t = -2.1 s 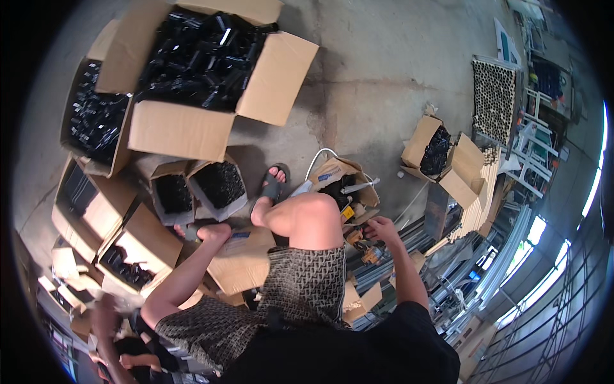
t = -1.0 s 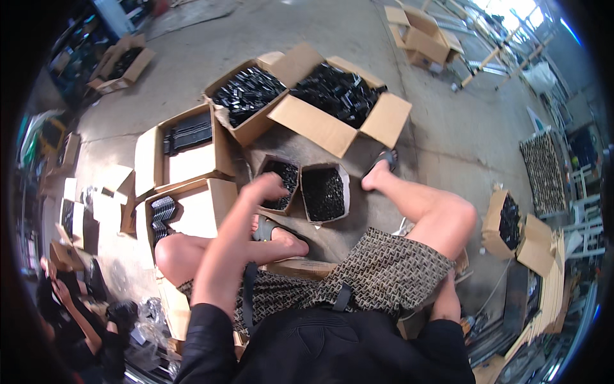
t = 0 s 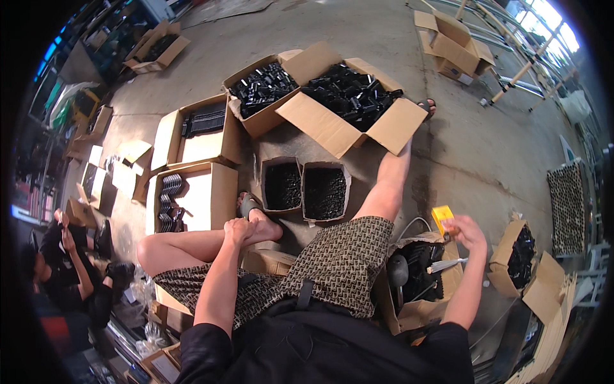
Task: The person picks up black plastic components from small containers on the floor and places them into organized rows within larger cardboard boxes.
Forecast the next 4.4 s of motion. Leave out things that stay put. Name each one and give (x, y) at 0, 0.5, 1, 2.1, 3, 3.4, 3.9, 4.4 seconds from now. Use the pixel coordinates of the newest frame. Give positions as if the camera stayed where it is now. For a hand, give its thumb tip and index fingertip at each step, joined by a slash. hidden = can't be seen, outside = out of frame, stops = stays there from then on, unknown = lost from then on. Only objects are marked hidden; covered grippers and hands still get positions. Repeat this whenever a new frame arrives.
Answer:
yellow cigarette pack: (443, 220) (291, 201) (265, 219) (248, 215) (255, 199) (258, 195) (259, 194) (251, 198)
red lighter: hidden hidden (265, 209) (292, 216) (259, 196) (252, 191) (248, 190) (261, 182)
white cigarette: hidden hidden hidden (262, 214) (266, 190) (268, 184) (261, 184) (267, 176)
left hand: (257, 221)/(243, 227) (287, 246)/(271, 249) (268, 225)/(269, 213) (244, 212)/(245, 197) (242, 209)/(240, 195) (246, 207)/(244, 191) (249, 204)/(245, 188) (248, 201)/(244, 185)
right hand: (450, 220)/(447, 221) (298, 201)/(301, 184) (262, 214)/(260, 205) (282, 223)/(282, 218) (249, 199)/(251, 193) (243, 192)/(247, 186) (238, 190)/(241, 184) (247, 180)/(250, 172)

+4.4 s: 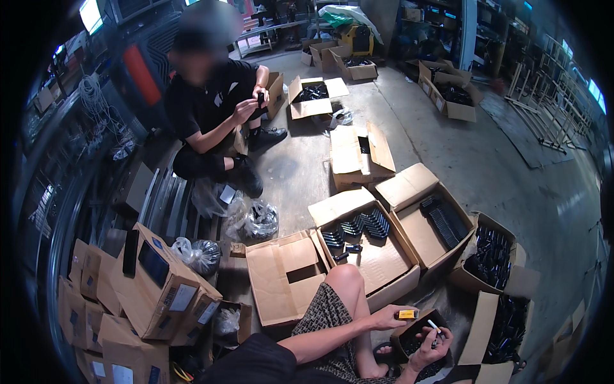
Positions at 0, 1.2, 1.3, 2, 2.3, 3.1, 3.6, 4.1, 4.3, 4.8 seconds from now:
yellow cigarette pack: (405, 315) (398, 319) (398, 318) (487, 347) (498, 376) hidden hidden hidden hidden hidden
red lighter: (437, 342) hidden hidden (435, 375) outside hidden hidden hidden hidden hidden
white cigarette: (434, 326) (407, 367) (409, 369) outside stops
left hand: (408, 324)/(418, 310) (406, 331)/(407, 314) (405, 332)/(406, 314) (488, 348)/(499, 326) (501, 374)/(512, 357) unknown
right hand: (435, 330)/(440, 327) outside outside (431, 380)/(438, 370) outside/(448, 382) outside outside outside outside outside

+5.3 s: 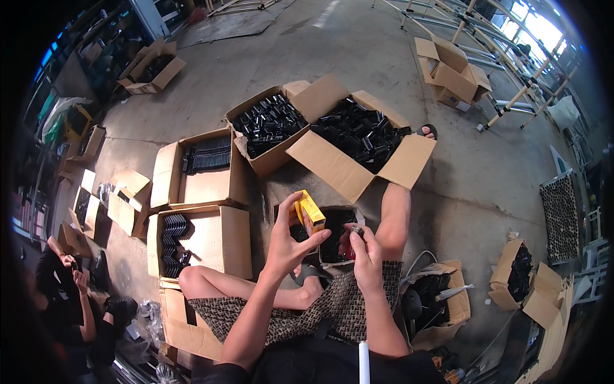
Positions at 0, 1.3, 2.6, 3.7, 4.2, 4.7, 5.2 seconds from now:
yellow cigarette pack: (309, 213) (390, 284) (349, 226) (450, 295) (444, 296) (438, 298) (432, 299)
red lighter: (349, 242) hidden (381, 255) hidden hidden hidden hidden
left hand: (327, 233)/(301, 194) (297, 380)/(435, 210) (360, 245)/(346, 204) (293, 276)/(287, 260) (295, 270)/(292, 261) (179, 244)/(179, 242) (190, 247)/(185, 250)
right hand: (352, 234)/(346, 227) (382, 293)/(365, 274) (381, 264)/(389, 254) (442, 300)/(452, 294) (444, 249)/(445, 245) (295, 267)/(295, 262) (299, 262)/(300, 258)

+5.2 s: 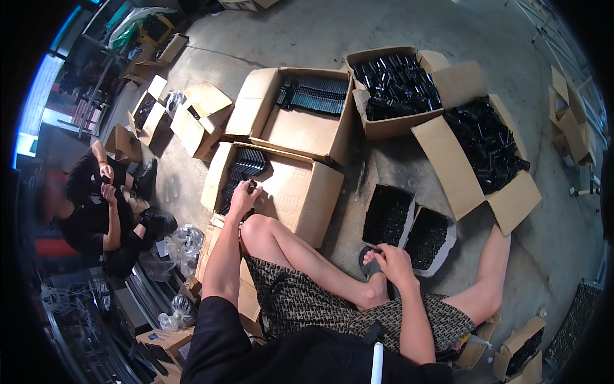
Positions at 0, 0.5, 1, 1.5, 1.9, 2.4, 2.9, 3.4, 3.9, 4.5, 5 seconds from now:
black pipe joint clamp: (251, 187) (246, 210) (303, 195) (368, 257) (362, 253) (358, 250) (363, 248) (374, 250) (376, 250) (367, 259) (377, 244)
left hand: (261, 188)/(254, 187) (251, 208)/(244, 208) (310, 194)/(306, 198) (373, 253)/(368, 259) (364, 255)/(357, 254) (358, 256)/(350, 245) (362, 256)/(355, 244) (371, 260)/(362, 249) (370, 254)/(359, 250) (367, 262)/(355, 261) (377, 241)/(380, 236)
right hand: (377, 254)/(380, 249) (374, 261)/(375, 256) (372, 252)/(378, 236) (374, 260)/(374, 259) (372, 262)/(372, 259) (382, 224)/(382, 226) (388, 233)/(387, 228) (385, 248)/(384, 242) (383, 249)/(380, 238) (371, 257)/(364, 248) (386, 244)/(382, 236)

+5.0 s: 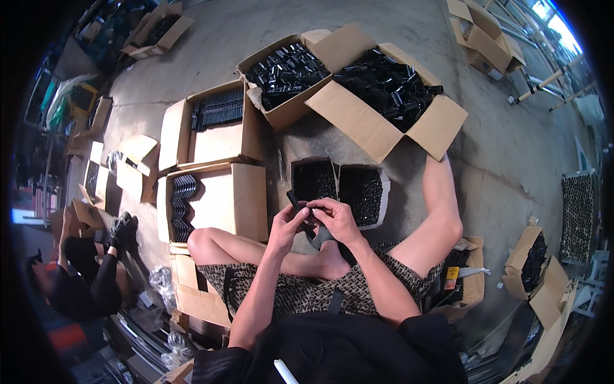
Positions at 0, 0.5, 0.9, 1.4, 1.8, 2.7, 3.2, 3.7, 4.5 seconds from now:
black pipe joint clamp: (302, 211) (307, 217) (299, 216) (307, 208) (308, 213) (305, 218) (306, 216) (306, 224) (308, 221)
left hand: (306, 211)/(309, 207) (305, 225)/(303, 215) (307, 228)/(306, 213) (310, 216)/(306, 203) (306, 224)/(300, 197) (292, 231)/(297, 216) (294, 232)/(299, 218) (313, 230)/(307, 221) (306, 221)/(302, 216)
right hand: (315, 210)/(309, 204) (328, 209)/(333, 201) (310, 218)/(306, 206) (315, 217)/(313, 202) (319, 215)/(314, 202) (319, 219)/(314, 205) (320, 217)/(316, 203) (308, 213)/(318, 204) (360, 208)/(362, 206)

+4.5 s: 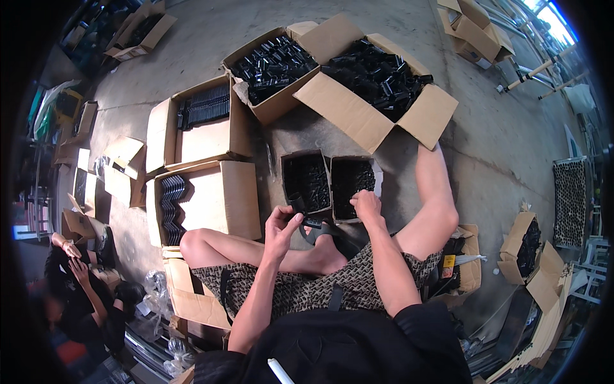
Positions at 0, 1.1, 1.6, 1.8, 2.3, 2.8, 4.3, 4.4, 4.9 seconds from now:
black pipe joint clamp: (302, 216) (301, 204) (305, 201) (306, 202) (306, 202) (307, 201) (301, 204) (301, 204) (303, 216)
right hand: (353, 200)/(354, 197) (314, 213)/(315, 204) (316, 211)/(317, 203) (316, 212)/(318, 205) (316, 212)/(317, 203) (318, 211)/(320, 202) (312, 212)/(312, 201) (313, 210)/(314, 197) (314, 209)/(317, 209)

